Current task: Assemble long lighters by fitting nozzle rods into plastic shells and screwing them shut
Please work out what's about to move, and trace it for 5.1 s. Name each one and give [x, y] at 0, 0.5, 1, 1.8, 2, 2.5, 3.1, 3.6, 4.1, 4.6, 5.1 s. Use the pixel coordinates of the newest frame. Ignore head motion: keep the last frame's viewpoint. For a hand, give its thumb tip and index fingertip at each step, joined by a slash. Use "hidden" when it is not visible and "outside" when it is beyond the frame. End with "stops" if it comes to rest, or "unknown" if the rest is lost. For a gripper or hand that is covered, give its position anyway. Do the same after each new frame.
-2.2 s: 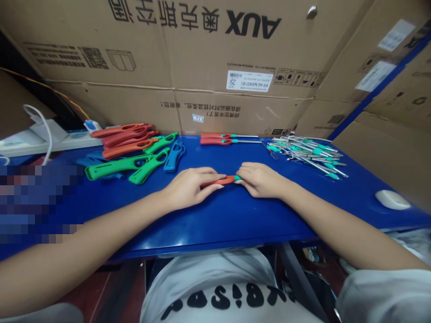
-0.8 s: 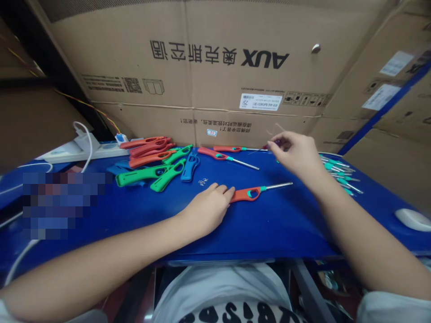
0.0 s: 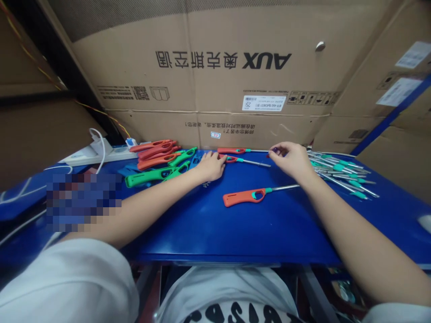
red long lighter: [232, 159] [241, 155] [235, 158] stops
small purple-handled screwdriver: [277, 151] [280, 146] [246, 156] [229, 163] [229, 164] [248, 151] [248, 162] [249, 161] [251, 163] [250, 165] [239, 171]
left hand: [224, 164]/[225, 156] [239, 162]/[237, 152] [238, 202]/[244, 189] [237, 203]/[246, 195] [237, 203]/[247, 195] [238, 195]/[243, 185] [233, 186]/[232, 183] [232, 184]/[231, 184] [236, 187]/[235, 189] [241, 195]/[240, 197] [231, 204]/[239, 194]
right hand: [271, 153]/[267, 153] [272, 146]/[272, 150] [237, 153]/[239, 157] [223, 160]/[223, 165] [222, 162]/[223, 166] [251, 141]/[249, 144] [249, 151]/[250, 149] [253, 150]/[254, 148] [248, 155]/[254, 149] [246, 165]/[245, 145] [236, 175]/[233, 153]

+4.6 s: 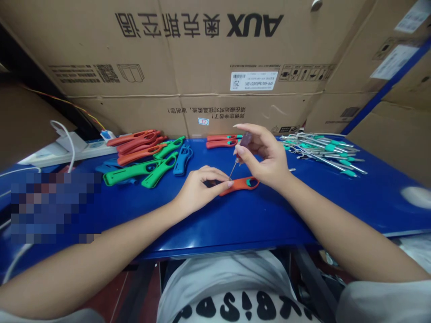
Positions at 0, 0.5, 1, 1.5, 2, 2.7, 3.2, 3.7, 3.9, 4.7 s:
red long lighter: [249, 182] [242, 185] [240, 186] [239, 187] [242, 186] [248, 184] [248, 185] [245, 186] stops
small purple-handled screwdriver: [240, 151] [230, 158] [227, 161] [228, 163] [234, 163] [238, 164] [229, 169] [230, 162] [230, 168] [230, 170]
left hand: [234, 183]/[232, 186] [224, 194]/[231, 183] [227, 195]/[230, 187] stops
right hand: [236, 152]/[235, 128] [226, 163]/[222, 138] [224, 167]/[218, 142] [223, 167]/[217, 148] [223, 167]/[218, 152] [225, 163]/[226, 158] [229, 157]/[213, 141] [224, 164]/[216, 147] [227, 160]/[216, 151] [229, 162]/[218, 159]

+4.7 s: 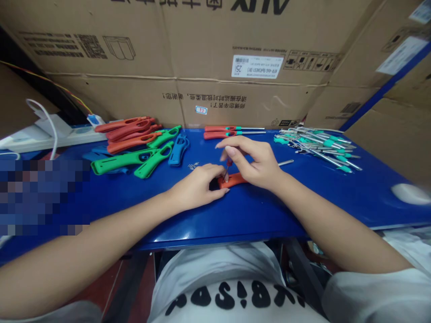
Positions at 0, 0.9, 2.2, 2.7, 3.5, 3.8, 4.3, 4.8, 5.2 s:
red long lighter: [240, 179] [237, 181] [234, 179] [247, 183] [234, 181] [244, 179] [246, 162] [233, 143] [231, 142]
small purple-handled screwdriver: [229, 161] [225, 156] [229, 157] [225, 156] [237, 160] [227, 156] [292, 126] hidden hidden
left hand: [226, 189]/[226, 185] [225, 189]/[226, 184] [230, 189]/[228, 182] [224, 184]/[230, 178] [230, 187]/[232, 179] [228, 187]/[230, 179] [219, 163]/[226, 154] [211, 146]/[214, 142] [212, 145]/[212, 139]
right hand: [228, 153]/[217, 149] [225, 153]/[208, 136] [220, 163]/[215, 154] [226, 157]/[209, 146] [215, 161]/[209, 148] [225, 152]/[209, 144] [286, 128]/[284, 125] [285, 140]/[284, 146] [278, 150]/[279, 151]

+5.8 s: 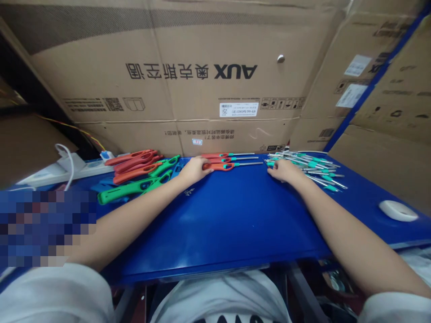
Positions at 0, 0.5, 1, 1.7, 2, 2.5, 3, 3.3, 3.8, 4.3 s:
blue plastic shell half: hidden hidden [178, 174] [184, 161] [218, 192] [219, 189] [221, 188] [236, 170] [231, 208] [233, 203]
blue plastic shell half: hidden hidden [180, 171] [185, 158] [219, 188] [221, 193] [223, 201] [222, 201] [225, 191] [228, 190]
left hand: [212, 169]/[211, 165] [192, 182]/[189, 172] [181, 180]/[178, 173] [184, 170]/[182, 165] [215, 197]/[221, 186] [213, 198]/[214, 185] [220, 205]/[220, 183] [210, 208]/[212, 177] [214, 198]/[214, 189] [223, 219]/[223, 204]
right hand: [269, 171]/[273, 174] [267, 169]/[274, 170] [267, 170]/[273, 170] [268, 165]/[276, 164] [245, 179]/[244, 171] [238, 186]/[238, 186] [238, 183]/[239, 184] [249, 167]/[256, 173] [242, 201]/[259, 199] [242, 191]/[262, 195]

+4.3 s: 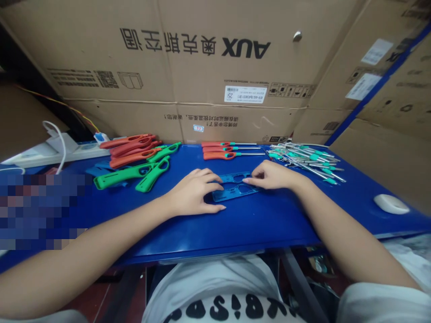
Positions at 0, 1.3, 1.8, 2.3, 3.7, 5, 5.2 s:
metal nozzle rod with green collar and wires: hidden hidden [278, 145] [252, 174] [238, 176] [237, 182] [238, 175]
left hand: [224, 207]/[224, 192] [219, 196]/[219, 189] [212, 196]/[212, 191] [221, 184]/[215, 181] [218, 176]/[219, 175] [222, 182]/[222, 180] [222, 184]/[223, 170]
right hand: [244, 181]/[263, 185] [302, 155]/[304, 153] [271, 149]/[277, 147] [242, 170]/[247, 165] [249, 187]/[243, 177] [236, 193]/[240, 190] [236, 179]/[236, 180]

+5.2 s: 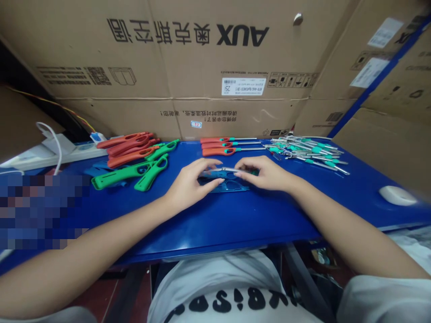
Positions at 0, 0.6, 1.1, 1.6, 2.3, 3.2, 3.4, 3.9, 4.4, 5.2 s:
blue plastic shell half: [227, 188] [227, 188] [227, 188] [227, 188] [227, 188] [229, 191] [228, 193] [224, 196] [224, 192] [226, 190]
metal nozzle rod with green collar and wires: [237, 170] [253, 175] [256, 181] [257, 188] [254, 188] [247, 188] [244, 189] [239, 192] [231, 190] [240, 188]
left hand: [222, 180]/[222, 166] [219, 174]/[218, 169] [220, 180]/[221, 179] [220, 184]/[222, 183] [218, 186]/[223, 187] [220, 194]/[223, 186] [221, 199]/[230, 187] [221, 203]/[228, 195] [223, 196]/[220, 189] [220, 195]/[221, 187]
right hand: [236, 175]/[235, 176] [250, 178]/[251, 180] [255, 184]/[256, 184] [257, 192]/[257, 189] [254, 194]/[260, 190] [249, 191]/[249, 186] [243, 194]/[239, 190] [241, 195]/[238, 196] [232, 196]/[229, 192] [235, 179]/[239, 176]

